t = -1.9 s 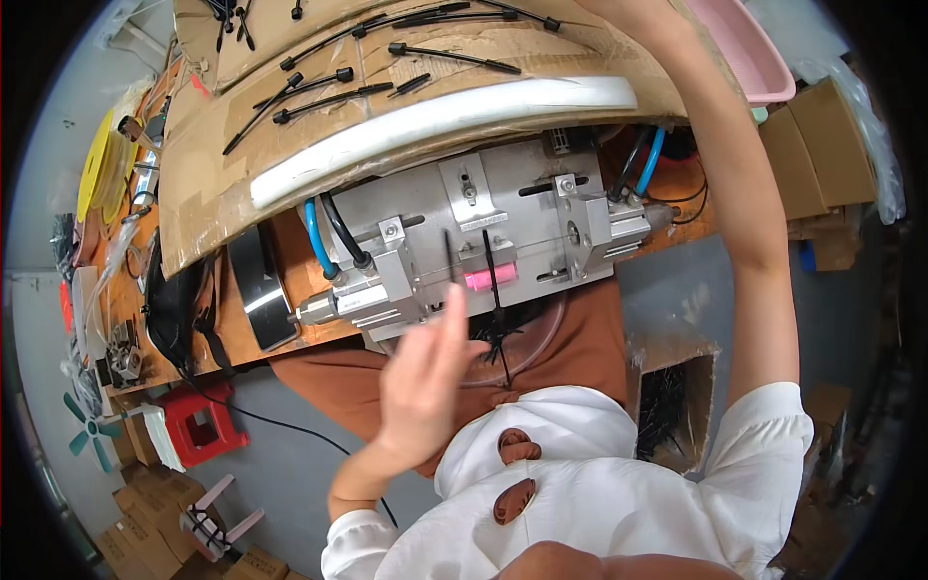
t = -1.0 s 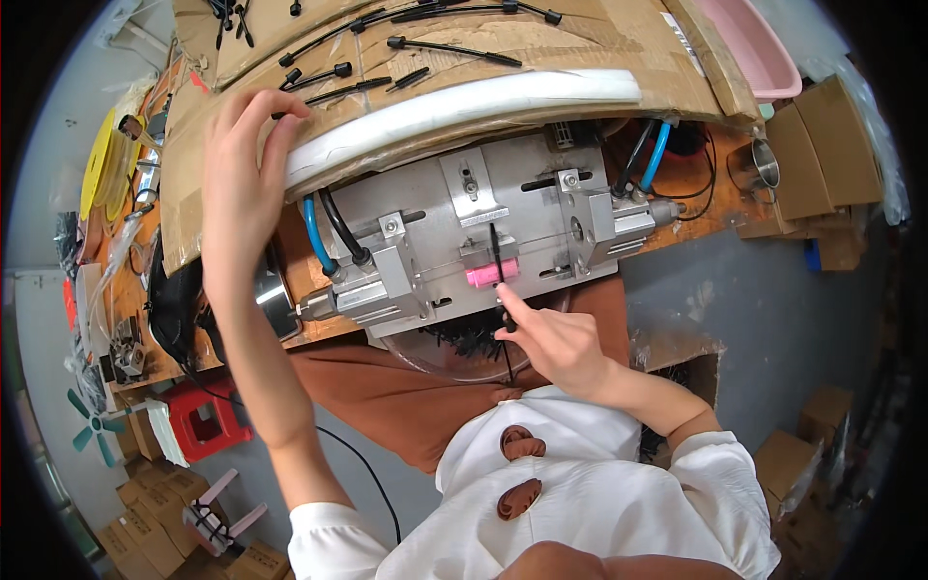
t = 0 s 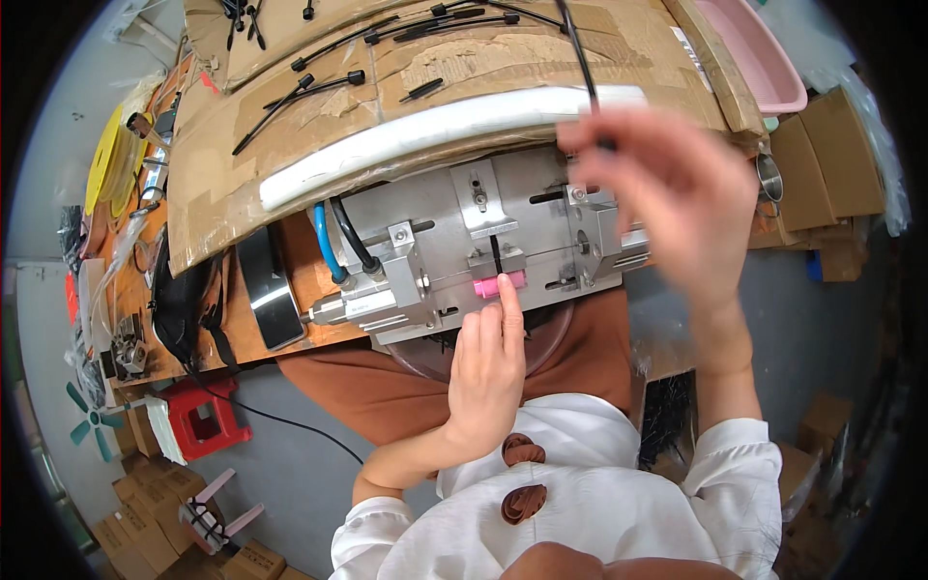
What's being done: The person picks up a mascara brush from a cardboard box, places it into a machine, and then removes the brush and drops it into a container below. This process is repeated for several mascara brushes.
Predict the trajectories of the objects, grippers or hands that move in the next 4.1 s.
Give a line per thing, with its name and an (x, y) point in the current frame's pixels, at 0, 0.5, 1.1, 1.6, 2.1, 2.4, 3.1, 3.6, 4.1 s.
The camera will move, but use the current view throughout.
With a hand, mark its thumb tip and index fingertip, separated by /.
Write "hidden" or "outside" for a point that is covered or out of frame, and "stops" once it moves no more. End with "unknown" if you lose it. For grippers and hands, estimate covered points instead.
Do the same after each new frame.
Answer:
black mascara brush: (581, 61) (505, 264) (521, 278) hidden hidden hidden hidden hidden hidden
black mascara brush: (315, 88) (341, 114) (371, 145) (506, 252) hidden hidden hidden hidden hidden
black mascara brush: (522, 12) (522, 12) (627, 21) (763, 71) (507, 270) (506, 261) hidden hidden hidden
black mascara brush: (271, 115) (271, 115) (271, 115) (271, 115) (353, 65) (369, 101) (501, 257) (508, 258) hidden
black mascara brush: (458, 23) (458, 23) (458, 23) (458, 23) (458, 23) (458, 23) (527, 144) (569, 247) (516, 257)
left hand: (510, 333)/(507, 274) (391, 55)/(356, 52) (411, 256)/(393, 190) (503, 337)/(511, 271) (331, 66)/(324, 41) (356, 113)/(347, 100) (507, 335)/(506, 285) (510, 343)/(505, 278) (423, 251)/(448, 175)
right hand: (597, 167)/(581, 116) (518, 327)/(511, 280) (572, 12)/outside (763, 132)/(749, 76) (523, 337)/(513, 288) (516, 332)/(507, 283) (581, 8)/outside (557, 319)/(568, 274) (525, 335)/(517, 277)

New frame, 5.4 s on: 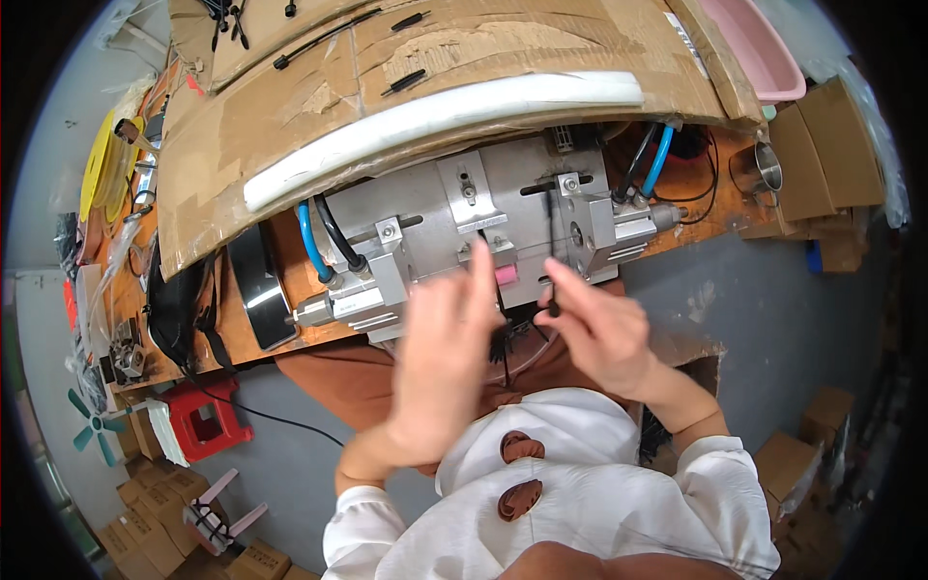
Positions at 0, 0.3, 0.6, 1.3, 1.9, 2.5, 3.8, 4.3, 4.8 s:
black mascara brush: (551, 246) (485, 264) (498, 284) hidden hidden hidden hidden hidden hidden
black mascara brush: (325, 38) (323, 42) (291, 125) (491, 256) hidden hidden hidden hidden hidden
left hand: (473, 317)/(489, 246) (279, 90)/(297, 61) (309, 202)/(299, 119) (499, 333)/(497, 275) (477, 349)/(467, 295) (263, 59)/(266, 31) outside outside/(239, 4) outside
right hand: (544, 312)/(550, 261) (498, 333)/(490, 281) (524, 343)/(525, 277) (559, 235)/(558, 192) (443, 80)/(449, 70) outside outside outside outside

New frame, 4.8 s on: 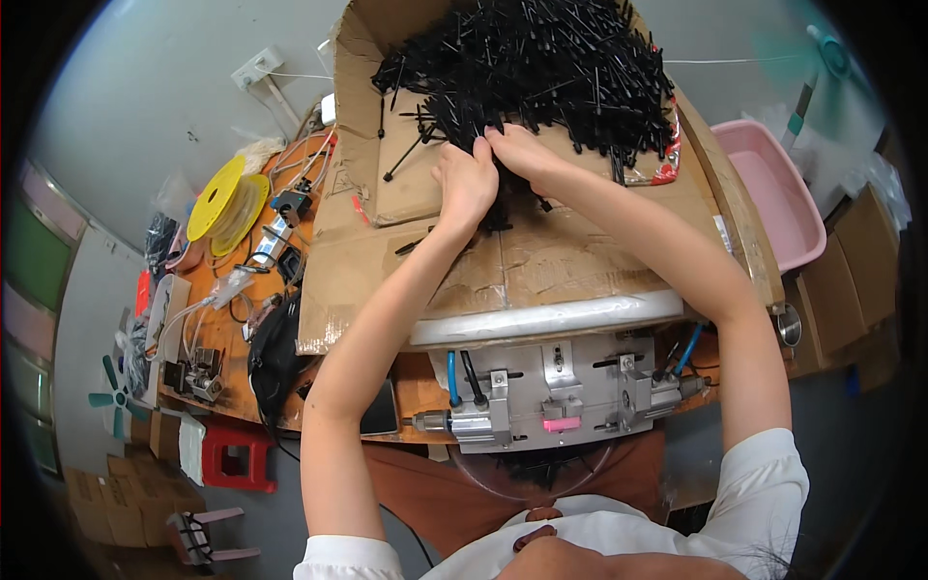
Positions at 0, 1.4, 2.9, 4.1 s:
bunch of black mascara brushes: (471, 145) (509, 230) stops
black mascara brush: hidden (606, 184) (558, 408) (563, 419)
black mascara brush: hidden hidden (453, 278) (504, 367)
left hand: (479, 134)/(454, 148) (416, 315)/(418, 306) (422, 280)/(426, 267) (511, 440)/(510, 386)
right hand: (481, 126)/(487, 139) (608, 203)/(595, 200) (556, 460)/(559, 420) (729, 200)/(698, 192)

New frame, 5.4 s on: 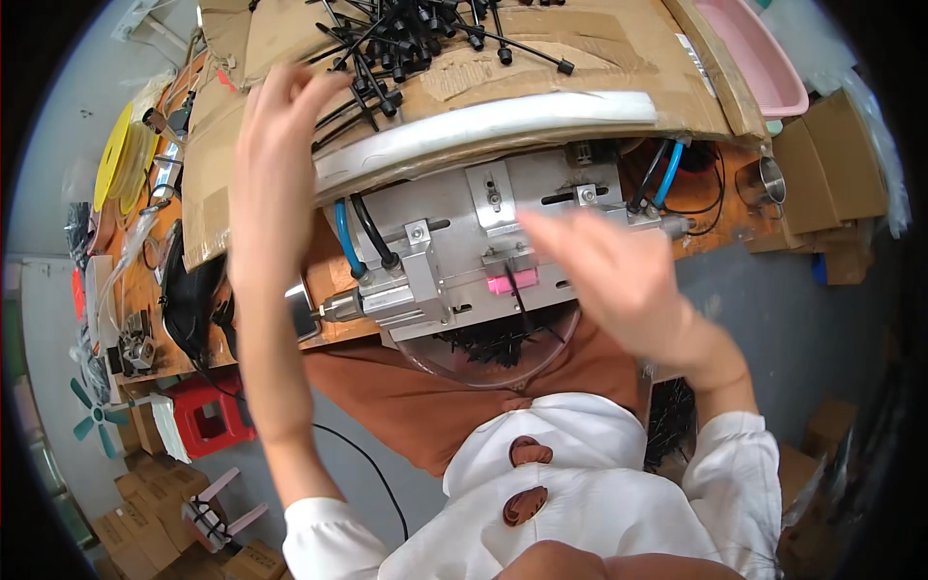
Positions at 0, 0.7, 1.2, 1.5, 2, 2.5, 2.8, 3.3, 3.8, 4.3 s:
black mascara brush: hidden hidden hidden hidden (429, 111) (499, 253) (508, 255) hidden hidden hidden
black mascara brush: hidden hidden hidden hidden hidden (687, 68) (706, 101) (508, 271) (511, 282) (511, 282)
black mascara brush: hidden hidden hidden hidden hidden hidden hidden hidden (357, 78) (316, 76)
left hand: (302, 125)/(341, 76) (354, 16)/(353, 3) (358, 86)/(359, 72) outside (363, 171)/(394, 123) (514, 331)/(512, 274) (519, 330)/(518, 272) (476, 354)/(455, 290) (344, 91)/(335, 67) (329, 169)/(315, 120)
right hand: (549, 267)/(524, 210) outside outside outside outside (735, 103)/(701, 68) (707, 178)/(704, 147) (517, 336)/(511, 281) (598, 92)/(582, 61) outside

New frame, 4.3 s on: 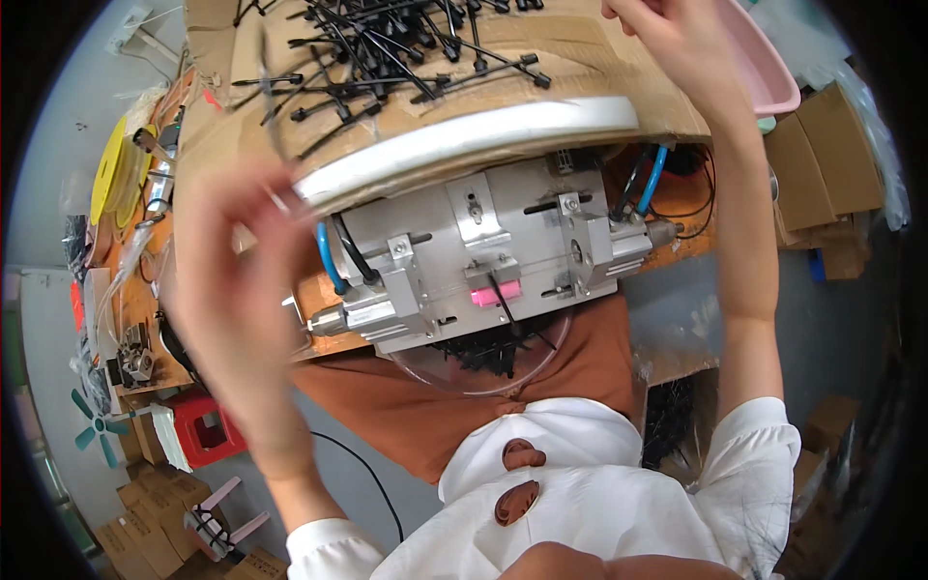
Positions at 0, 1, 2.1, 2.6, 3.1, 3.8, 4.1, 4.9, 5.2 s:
black mascara brush: (338, 132) (345, 113) hidden hidden hidden hidden hidden hidden hidden
black mascara brush: hidden hidden (295, 111) (292, 144) (473, 293) (487, 275) (497, 295) (497, 295) hidden
black mascara brush: hidden hidden hidden (489, 281) (496, 306) hidden hidden hidden hidden
black mascara brush: hidden hidden (506, 49) (506, 49) (506, 49) (518, 30) (514, 24) (588, 43) (634, 60)
black mascara brush: hidden hidden hidden hidden hidden hidden hidden (367, 148) (486, 268)
left hand: (291, 197)/(272, 148) (360, 114)/(333, 99) (371, 212)/(367, 154) (292, 197)/(287, 178) (478, 374)/(482, 314) (485, 361)/(493, 293) (384, 216)/(411, 137) (350, 269)/(354, 216) (511, 346)/(494, 293)
right hand: outside (504, 357)/(497, 307) (573, 324)/(552, 280) (501, 348)/(482, 295) (556, 34)/(543, 16) (557, 41)/(557, 20) (563, 39)/(563, 24) (642, 20)/(617, 13) (713, 111)/(659, 71)

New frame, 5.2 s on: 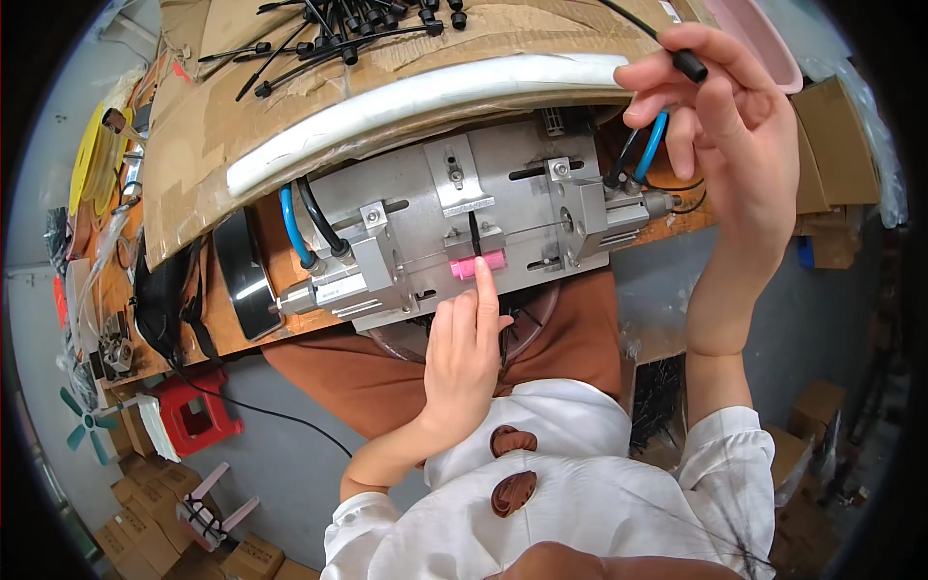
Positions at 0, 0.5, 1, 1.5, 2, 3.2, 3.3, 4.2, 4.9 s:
black mascara brush: (638, 25) (521, 253) (472, 255) (475, 267) hidden hidden hidden hidden hidden
black mascara brush: (476, 239) (482, 278) hidden hidden hidden hidden hidden hidden hidden
black mascara brush: hidden hidden (414, 82) (420, 251) (469, 247) hidden hidden hidden hidden
black mascara brush: hidden hidden hidden (329, 63) (329, 63) (477, 241) (470, 246) (493, 307) hidden
black mascara brush: hidden hidden hidden hidden hidden (539, 7) (577, 38) hidden hidden
black mascara brush: (312, 64) (312, 64) (312, 64) (312, 64) (312, 64) (312, 64) (312, 64) (448, 255) hidden
black mascara brush: hidden hidden hidden hidden hidden (448, 16) (448, 16) (448, 16) (600, 82)
left hand: (500, 322)/(483, 264) (466, 234)/(455, 158) (435, 89)/(396, 74) (435, 346)/(437, 290) (474, 330)/(483, 263) (482, 329)/(487, 262) (478, 333)/(482, 265) (458, 337)/(448, 280) (472, 240)/(490, 162)
right hand: (719, 80)/(663, 40) (530, 319)/(528, 261) (498, 323)/(473, 270) outside (663, 86)/(658, 54) (531, 35)/(531, 21) (578, 126)/(571, 78) (464, 34)/(465, 4) (605, 185)/(601, 125)

